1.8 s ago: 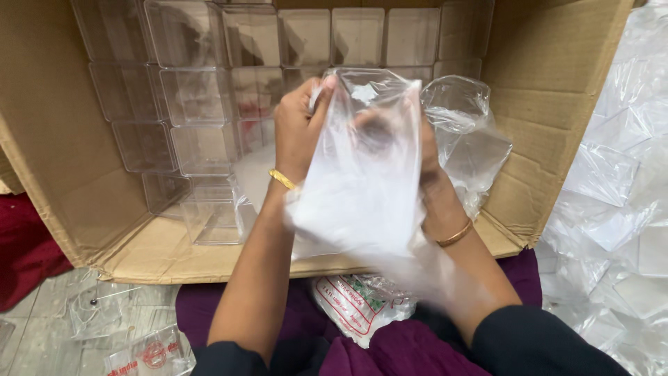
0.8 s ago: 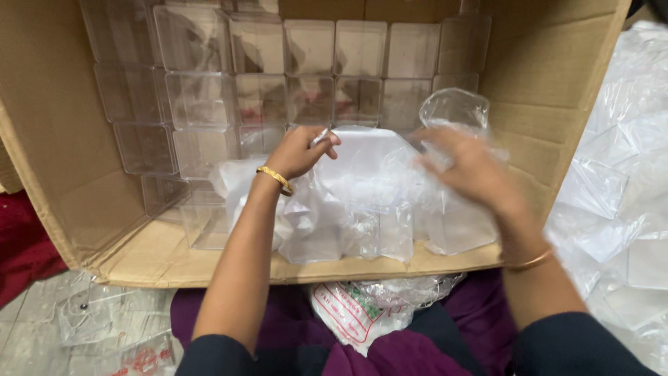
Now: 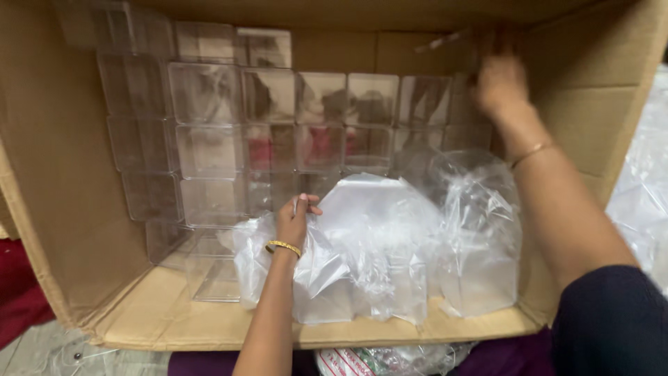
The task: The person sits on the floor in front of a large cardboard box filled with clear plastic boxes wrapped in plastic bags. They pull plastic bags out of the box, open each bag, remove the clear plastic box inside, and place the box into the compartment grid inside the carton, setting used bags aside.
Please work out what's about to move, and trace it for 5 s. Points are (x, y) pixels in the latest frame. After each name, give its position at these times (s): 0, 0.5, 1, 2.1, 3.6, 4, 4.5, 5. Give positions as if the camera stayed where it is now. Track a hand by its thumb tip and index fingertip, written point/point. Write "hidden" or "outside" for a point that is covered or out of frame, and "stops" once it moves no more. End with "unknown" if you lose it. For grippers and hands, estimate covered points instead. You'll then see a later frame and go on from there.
bunch of clear plastic bags: (292, 259) (299, 254) (319, 244) (338, 252) (373, 256) (372, 277) (324, 322) (313, 277)
clear plastic box: (454, 61) (429, 81) (395, 49) stops
clear plastic box: hidden hidden hidden hidden (380, 213) (377, 210) (370, 314) (393, 154)
clear plastic bag: hidden hidden hidden hidden hidden (375, 235) (363, 293) (423, 153)
left hand: (304, 195)/(316, 200) (310, 182)/(324, 188) (319, 140)/(333, 158) (356, 190)/(355, 193) (358, 191)/(363, 190) (331, 184)/(344, 189) (346, 211)/(345, 222) (353, 234)/(351, 236)
right hand: (470, 80)/(479, 36) (451, 116)/(471, 60) (391, 205)/(394, 179) (403, 194)/(397, 193) (422, 197)/(403, 194) (422, 195)/(410, 178) (386, 264)/(342, 270) (470, 137)/(441, 140)

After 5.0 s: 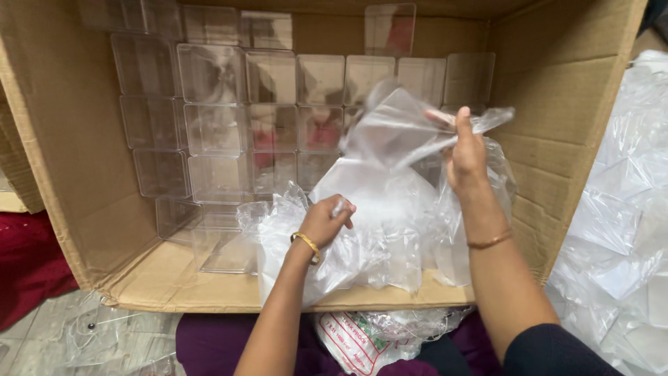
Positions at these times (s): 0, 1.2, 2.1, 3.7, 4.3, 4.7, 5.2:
bunch of clear plastic bags: (313, 251) (315, 247) (312, 251) (214, 119) (159, 337) (206, 270) (216, 263)
clear plastic bag: (417, 131) (401, 117) stops
clear plastic box: hidden hidden hidden (164, 34) (188, 197) (217, 198) (207, 188)
left hand: (351, 210)/(349, 213) (358, 213)/(353, 214) (356, 212)/(353, 212) (173, 33)/(149, 24) (175, 273)/(150, 197) (179, 212)/(168, 188) (169, 205)/(195, 198)
right hand: (462, 113)/(435, 118) (390, 205)/(387, 189) (379, 184)/(376, 173) (371, 258)/(355, 252) (270, 191)/(245, 174) (260, 203)/(245, 162) (227, 218)/(221, 206)

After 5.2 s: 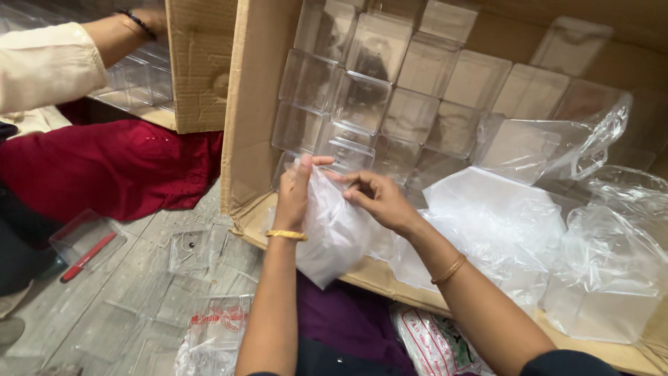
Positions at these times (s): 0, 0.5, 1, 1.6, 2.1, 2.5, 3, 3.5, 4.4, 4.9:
bunch of clear plastic bags: (329, 230) (330, 225) (337, 227) (351, 208) (344, 208) (356, 197) (318, 198) (283, 227) (306, 233) (184, 239)
clear plastic box: (344, 162) (344, 162) (344, 162) (344, 162) (352, 149) (369, 146) (374, 246) (387, 339) stops
torn clear plastic bag: hidden hidden hidden hidden hidden (369, 174) (367, 212) (408, 167) (385, 156) (174, 188)
left hand: (310, 163)/(329, 164) (316, 169)/(321, 177) (329, 170)/(335, 178) (321, 142)/(310, 146) (322, 135)/(323, 136) (343, 117)/(345, 118) (368, 115)/(361, 128) (313, 165)/(313, 167) (302, 181)/(313, 185) (109, 257)/(129, 225)
right hand: (349, 192)/(344, 178) (383, 159)/(373, 160) (360, 169)/(354, 169) (389, 153)/(384, 143) (383, 148)/(382, 136) (400, 127)/(398, 123) (371, 154)/(350, 164) (426, 125)/(416, 140) (463, 130)/(453, 129) (408, 235)/(385, 208)

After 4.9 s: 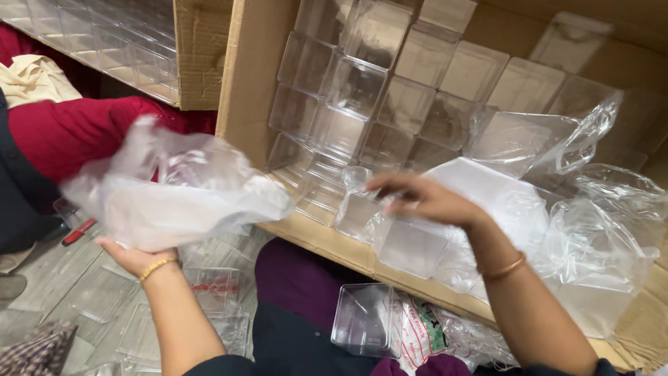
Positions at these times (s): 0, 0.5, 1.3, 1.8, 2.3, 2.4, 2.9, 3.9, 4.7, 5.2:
bunch of clear plastic bags: (177, 209) (235, 224) (244, 211) (281, 208) (313, 199) (321, 199) (332, 208) (354, 197) (318, 207) (315, 207)
clear plastic box: (363, 316) (372, 319) (287, 153) (338, 155) (341, 126) (341, 126) (341, 126) (373, 131) (349, 142) (347, 183)
torn clear plastic bag: (172, 162) (137, 197) stops
clear plastic bag: hidden hidden hidden hidden hidden hidden hidden (370, 155) (356, 163) (355, 164)
left hand: (104, 218)/(126, 191) (263, 178)/(260, 169) (267, 151)/(258, 131) (321, 149)/(314, 132) (330, 115)/(347, 131) (325, 117)/(344, 131) (340, 144)/(343, 149) (354, 118)/(349, 108) (324, 123)/(333, 126) (370, 88)/(368, 101)
right hand: (388, 215)/(369, 189) (389, 368)/(333, 331) (365, 223)/(329, 181) (397, 175)/(390, 160) (363, 168)/(362, 140) (353, 165)/(351, 151) (375, 156)/(368, 152) (402, 129)/(402, 131) (371, 124)/(374, 130) (402, 129)/(362, 123)

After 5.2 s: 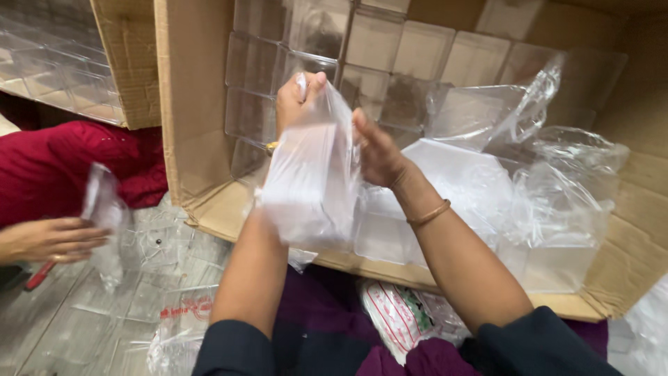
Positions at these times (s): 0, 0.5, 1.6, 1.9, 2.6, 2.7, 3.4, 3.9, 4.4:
bunch of clear plastic bags: (287, 209) (317, 215) (327, 219) (328, 219) (304, 233) (291, 235) (309, 249) (301, 232) (306, 246)
clear plastic box: (310, 183) (489, 193) (499, 193) stops
clear plastic bag: (316, 162) (498, 155) (495, 169) stops
left hand: (323, 81)/(324, 94) (347, 120)/(354, 134) (332, 134)/(340, 135) (330, 151)/(334, 149) (271, 157)/(277, 165) (256, 160)/(259, 170) (297, 166)/(306, 195) (253, 158)/(259, 184) (277, 175)/(278, 191)
right hand: (358, 120)/(319, 118) (479, 161)/(485, 175) (355, 167)/(355, 157) (365, 162)/(355, 158) (396, 155)/(385, 176) (403, 140)/(391, 156) (339, 182)/(333, 185) (402, 150)/(387, 160) (379, 148)/(372, 149)

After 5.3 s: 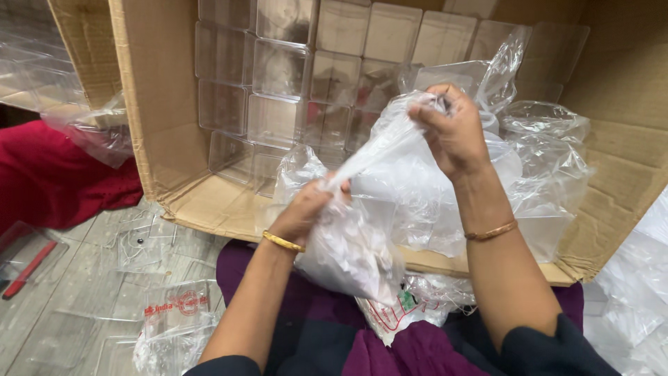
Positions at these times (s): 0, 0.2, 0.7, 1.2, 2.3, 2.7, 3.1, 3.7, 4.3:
bunch of clear plastic bags: (350, 245) (351, 221) (341, 224) (356, 283) (387, 316) (383, 304) (368, 316) (371, 331) (330, 312)
left hand: (336, 189)/(349, 181) (318, 168)/(324, 142) (327, 185)/(336, 158) (338, 238)/(346, 217) (377, 260)/(386, 260) (363, 243)/(366, 235) (387, 249)/(369, 213) (363, 245)/(368, 260) (328, 252)/(329, 248)
right hand: (412, 113)/(421, 102) (383, 162)/(384, 152) (376, 178)/(377, 172) (436, 155)/(435, 147) (389, 273)/(377, 241) (380, 269)/(379, 233) (394, 256)/(376, 239) (389, 269)/(376, 252) (459, 213)/(451, 209)

